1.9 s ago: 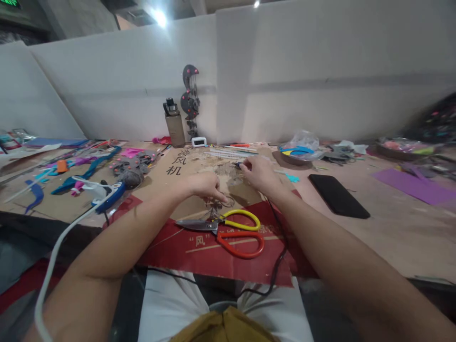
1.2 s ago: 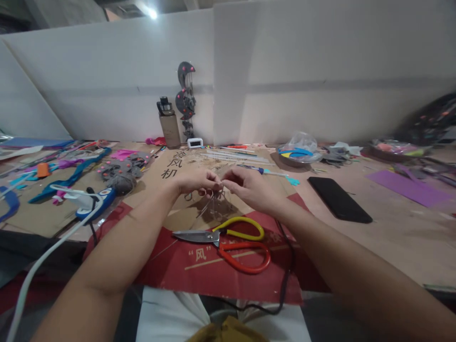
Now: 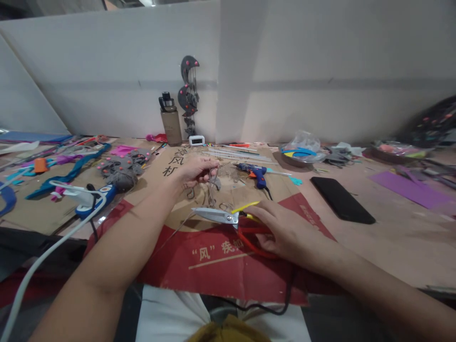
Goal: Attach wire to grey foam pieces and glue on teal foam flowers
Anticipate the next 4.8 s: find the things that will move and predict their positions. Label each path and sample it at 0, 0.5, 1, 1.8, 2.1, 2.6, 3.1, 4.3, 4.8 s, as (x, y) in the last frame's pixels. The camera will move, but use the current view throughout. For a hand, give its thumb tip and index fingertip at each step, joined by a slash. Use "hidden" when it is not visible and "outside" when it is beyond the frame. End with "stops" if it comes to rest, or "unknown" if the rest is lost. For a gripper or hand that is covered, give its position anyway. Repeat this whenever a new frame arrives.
scissors with red and yellow handles: (239, 221) (243, 222) (246, 223) (259, 217) (298, 204) (310, 210) hidden (328, 207) (328, 207)
thin grey wire strand: (212, 185) (213, 185) (214, 181) (195, 177) (199, 177) (194, 179) (211, 180) (219, 180) (179, 179)
left hand: (222, 163)/(215, 169) (220, 161)/(216, 166) (215, 149)/(213, 157) (192, 135)/(194, 142) (196, 139)/(199, 145) (196, 136)/(198, 144) (222, 150)/(218, 157) (219, 149)/(216, 157) (144, 132)/(146, 134)
right hand: (265, 232)/(244, 215) (271, 234)/(250, 219) (273, 234)/(251, 219) (286, 233)/(266, 213) (305, 219)/(301, 202) (317, 220)/(318, 212) (269, 188)/(268, 177) (225, 154)/(218, 159) (210, 214)/(208, 222)

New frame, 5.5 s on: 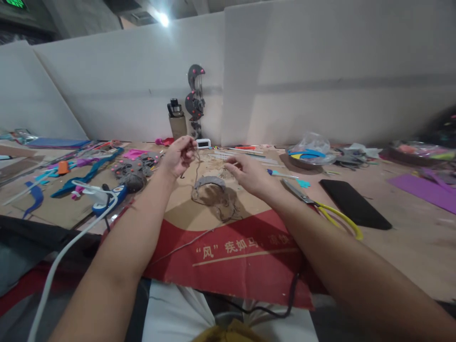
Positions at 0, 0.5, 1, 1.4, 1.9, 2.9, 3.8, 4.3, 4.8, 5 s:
thin grey wire strand: (197, 165) (233, 165) (236, 159) (240, 163) (245, 185) (245, 186) (244, 196) (243, 195) (239, 197) (237, 196)
left hand: (191, 136)/(191, 141) (231, 161)/(226, 167) (232, 165)/(227, 171) (236, 169)/(233, 177) (233, 215)/(232, 222) (246, 201)/(248, 200) (241, 167)/(233, 177) (224, 153)/(219, 160) (216, 148)/(214, 154) (211, 144)/(211, 150)
right hand: (223, 165)/(225, 169) (237, 154)/(234, 159) (246, 143)/(241, 148) (252, 140)/(247, 145) (263, 136)/(257, 140) (248, 139)/(241, 143) (230, 161)/(223, 163) (228, 165)/(224, 172) (225, 167)/(222, 174) (224, 170)/(223, 175)

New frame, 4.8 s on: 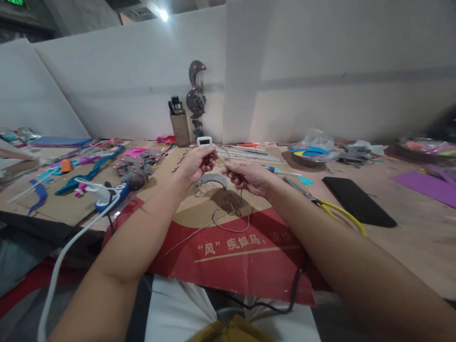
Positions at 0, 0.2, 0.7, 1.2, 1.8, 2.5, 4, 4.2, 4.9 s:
thin grey wire strand: (241, 194) (239, 193) (239, 193) (227, 181) (230, 181) (234, 183) (233, 182) (233, 181) (239, 177)
left hand: (217, 145)/(215, 151) (212, 141)/(212, 147) (207, 137)/(208, 144) (219, 145)/(220, 153) (231, 155)/(227, 164) (239, 161)/(235, 169) (238, 164)/(232, 171) (239, 165)/(233, 173) (243, 176)/(237, 182)
right hand: (227, 164)/(224, 171) (225, 167)/(224, 172) (227, 166)/(223, 173) (232, 156)/(228, 158) (229, 157)/(231, 163) (241, 147)/(239, 155) (243, 145)/(244, 151) (248, 142)/(247, 148) (248, 141)/(251, 148)

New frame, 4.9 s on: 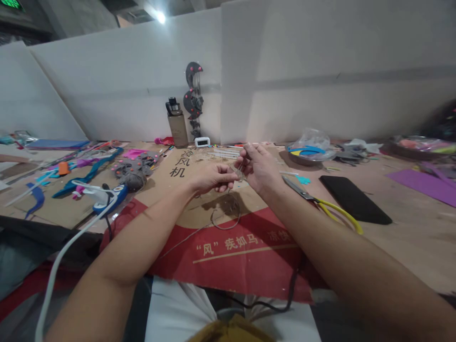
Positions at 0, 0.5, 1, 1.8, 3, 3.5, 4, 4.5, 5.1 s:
thin grey wire strand: (237, 178) (239, 181) (242, 179) (232, 172) (226, 180) (224, 171) (218, 164) stops
left hand: (241, 176)/(234, 183) (242, 182)/(236, 186) (243, 186)/(238, 189) (223, 172)/(216, 177) (233, 159)/(230, 170) (214, 145)/(215, 150) stops
right hand: (245, 141)/(248, 149) (245, 141)/(251, 147) (251, 135)/(257, 143) (256, 130)/(261, 138) (226, 155)/(232, 162) (228, 155)/(233, 162) (224, 165)/(224, 173) (221, 171)/(219, 175) (217, 170)/(223, 175)

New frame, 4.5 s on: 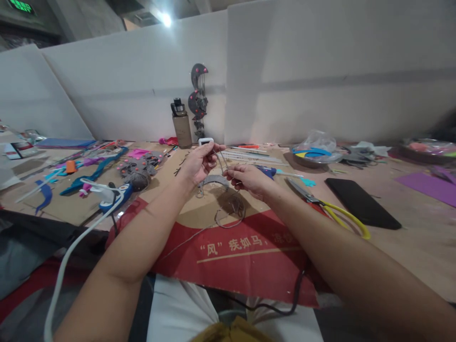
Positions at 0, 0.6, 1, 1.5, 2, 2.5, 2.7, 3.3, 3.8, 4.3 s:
left hand: (215, 141)/(218, 147) (218, 143)/(220, 149) (215, 141)/(217, 148) (215, 142)/(215, 147) (215, 143)/(215, 147) (213, 144)/(212, 149) (214, 145)/(211, 149) (211, 145)/(209, 146) (207, 146)/(214, 152) (230, 166)/(229, 172)
right hand: (225, 172)/(223, 176) (222, 170)/(227, 175) (221, 174)/(230, 177) (220, 174)/(227, 178) (227, 161)/(220, 172) (223, 171)/(223, 176) (224, 171)/(223, 176) (226, 169)/(226, 173) (228, 169)/(225, 172) (231, 167)/(232, 170)

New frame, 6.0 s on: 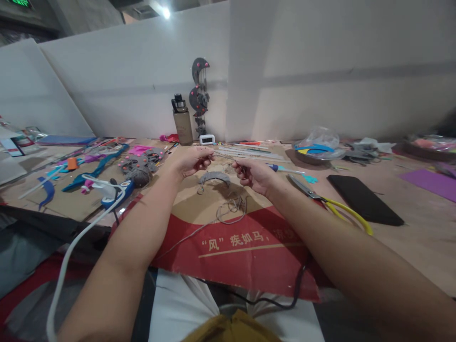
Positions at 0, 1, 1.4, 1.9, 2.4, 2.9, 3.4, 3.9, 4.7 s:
thin grey wire strand: (227, 161) (221, 168) (229, 167) (229, 170) (225, 166) (221, 166) (215, 164) (210, 163) (224, 166)
left hand: (215, 151)/(213, 155) (210, 137)/(207, 145) (211, 142)/(211, 151) (230, 153)/(231, 162) (224, 150)/(226, 151) (216, 144)/(217, 145) (200, 136)/(202, 136) (181, 132)/(182, 129) (227, 152)/(228, 158)
right hand: (236, 161)/(235, 166) (225, 173)/(222, 177) (236, 164)/(234, 165) (228, 164)/(229, 171) (225, 174)/(222, 179) (227, 166)/(220, 176) (223, 175)/(221, 177) (223, 176)/(223, 178) (233, 156)/(233, 156)

